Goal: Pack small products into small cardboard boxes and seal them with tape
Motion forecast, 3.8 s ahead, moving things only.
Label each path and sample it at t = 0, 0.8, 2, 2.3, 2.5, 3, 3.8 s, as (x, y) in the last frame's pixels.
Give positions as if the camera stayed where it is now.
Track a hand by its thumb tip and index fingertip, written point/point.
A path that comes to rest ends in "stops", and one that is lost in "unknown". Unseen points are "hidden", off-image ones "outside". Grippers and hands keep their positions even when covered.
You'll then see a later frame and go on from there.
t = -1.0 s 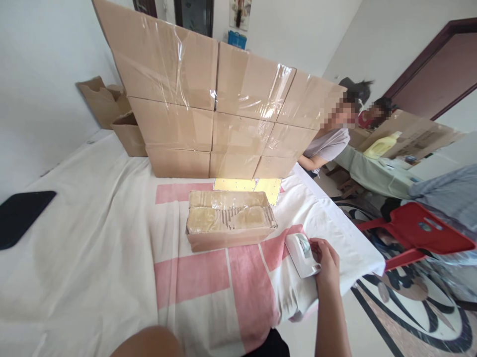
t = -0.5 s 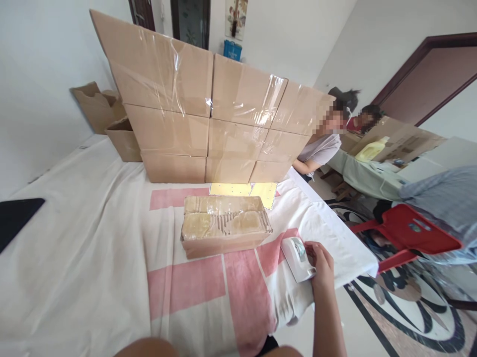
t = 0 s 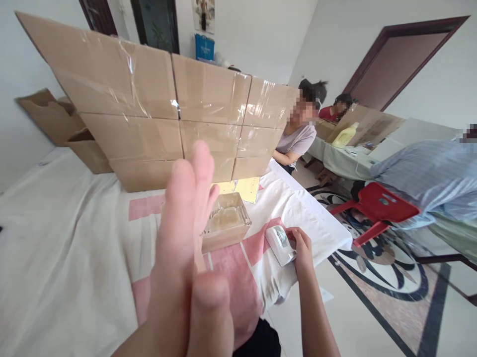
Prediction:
right hand: (292, 229)/(286, 233) (293, 230)/(288, 235) (296, 248)/(291, 249) (290, 243)/(286, 250) (287, 246)/(286, 249) (282, 249)/(285, 250) (283, 253)/(286, 251)

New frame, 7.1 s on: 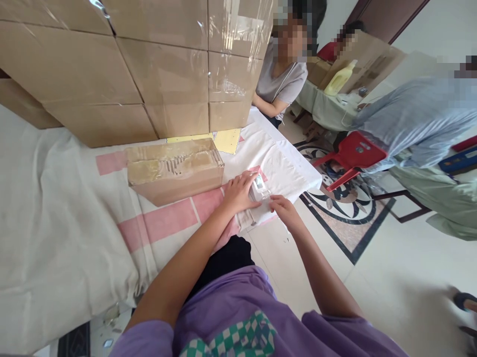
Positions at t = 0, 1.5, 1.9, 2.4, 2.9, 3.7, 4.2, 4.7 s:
left hand: (259, 202)/(258, 174) (258, 202)/(258, 174) (258, 202)/(258, 174) (264, 204)/(267, 197) (270, 208)/(272, 198) (267, 200)/(268, 200) stops

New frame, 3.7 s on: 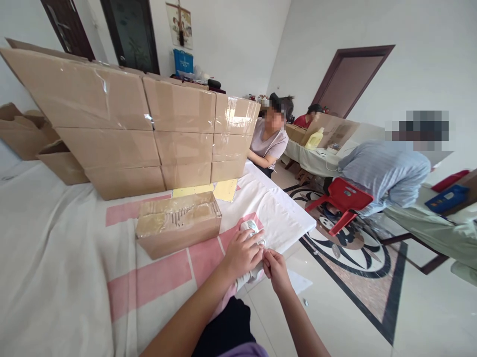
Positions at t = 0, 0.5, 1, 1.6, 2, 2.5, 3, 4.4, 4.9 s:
left hand: (261, 248)/(263, 249) (263, 249)/(261, 246) (263, 250)/(263, 245) (258, 249)/(262, 244) (254, 248)/(256, 233) (258, 254)/(264, 246) (255, 250)/(262, 244) (258, 247)/(261, 246) (266, 238)/(268, 227)

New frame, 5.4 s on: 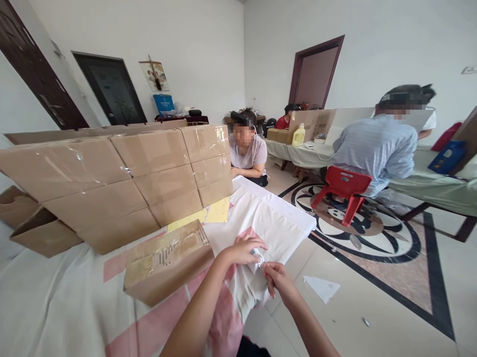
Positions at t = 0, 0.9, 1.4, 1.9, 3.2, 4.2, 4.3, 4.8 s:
small taped cardboard box: (168, 262) (168, 262) (168, 262) (168, 262) (168, 262) (166, 251) stops
strip of clear tape: hidden hidden (266, 266) (260, 255) (107, 239) (159, 240) stops
left hand: (261, 262)/(269, 252) (262, 261)/(266, 257) (262, 261)/(267, 257) (265, 259)/(266, 237) (117, 234)/(115, 247) (145, 251)/(144, 262) (144, 252)/(142, 262) (142, 257)/(141, 259)
right hand: (262, 262)/(267, 277) (264, 263)/(269, 279) (267, 264)/(272, 281) (263, 241)/(270, 251) (109, 243)/(119, 257) (172, 224)/(180, 231) stops

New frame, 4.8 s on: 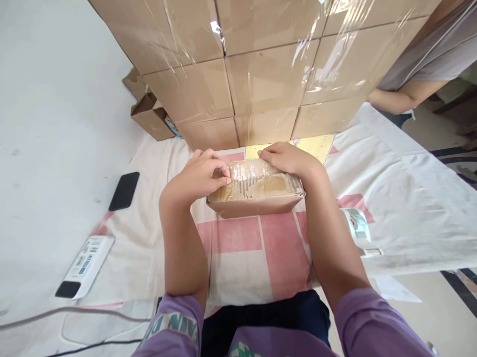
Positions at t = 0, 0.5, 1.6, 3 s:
small taped cardboard box: (256, 188) (252, 189) (428, 117) (391, 115)
left hand: (229, 178)/(228, 179) (231, 186)/(236, 166) (277, 180)/(271, 183) unknown
right hand: (259, 152)/(271, 165) (261, 155)/(266, 164) (422, 141)/outside (219, 159)/(211, 154)

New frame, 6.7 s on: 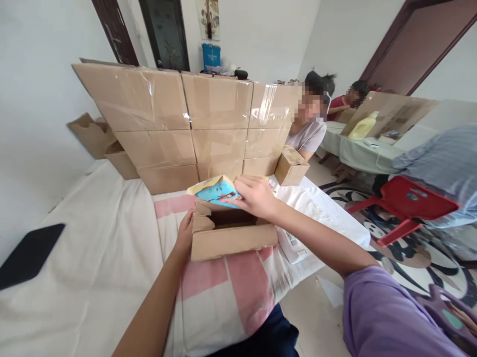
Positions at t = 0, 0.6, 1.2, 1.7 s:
open cardboard box: (233, 230) (243, 229) (241, 232) (237, 240)
blue and yellow packet: (215, 191) (220, 216) (213, 225) (226, 237)
right hand: (220, 204)/(236, 198) (225, 226)/(236, 219) (212, 225)/(206, 221) (196, 224)/(195, 226)

